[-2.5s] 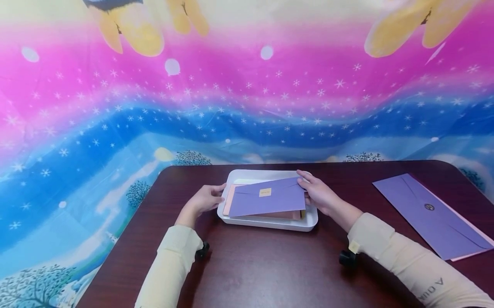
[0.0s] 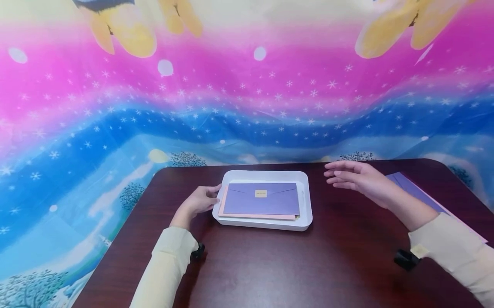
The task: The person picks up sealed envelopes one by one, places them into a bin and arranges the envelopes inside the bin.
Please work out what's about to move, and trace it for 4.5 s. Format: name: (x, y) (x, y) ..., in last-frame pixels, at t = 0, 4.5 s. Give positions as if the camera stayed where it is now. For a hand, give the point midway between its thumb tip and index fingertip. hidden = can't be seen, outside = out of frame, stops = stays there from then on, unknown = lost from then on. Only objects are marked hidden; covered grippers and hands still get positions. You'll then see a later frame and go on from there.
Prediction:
purple envelope with round seal: (417, 193) (390, 191)
right hand: (333, 170) (440, 181)

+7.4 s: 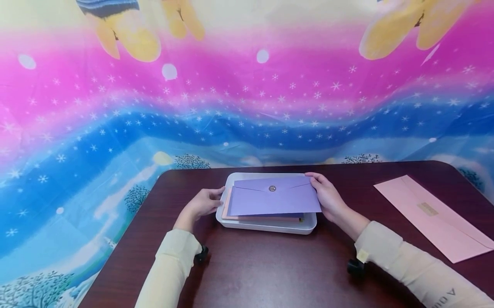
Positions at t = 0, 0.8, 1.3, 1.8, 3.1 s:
purple envelope with round seal: (274, 195) (265, 198) (261, 197) (260, 199) (260, 202)
right hand: (311, 176) (301, 178) (296, 178) (301, 182) (319, 175)

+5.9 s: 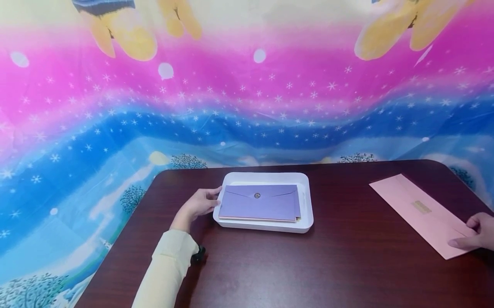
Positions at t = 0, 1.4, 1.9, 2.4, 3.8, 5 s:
pink envelope with gold sticker: hidden hidden hidden hidden (331, 178) (271, 191)

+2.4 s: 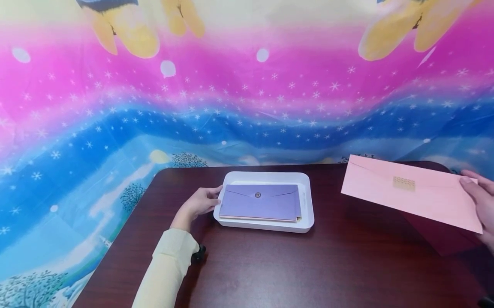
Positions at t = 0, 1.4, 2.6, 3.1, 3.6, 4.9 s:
pink envelope with gold sticker: hidden (333, 178) (272, 191) (263, 197) (257, 198) (257, 201)

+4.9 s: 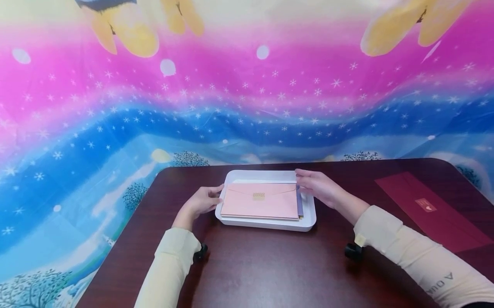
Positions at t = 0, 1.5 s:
right hand: (298, 176) (363, 163)

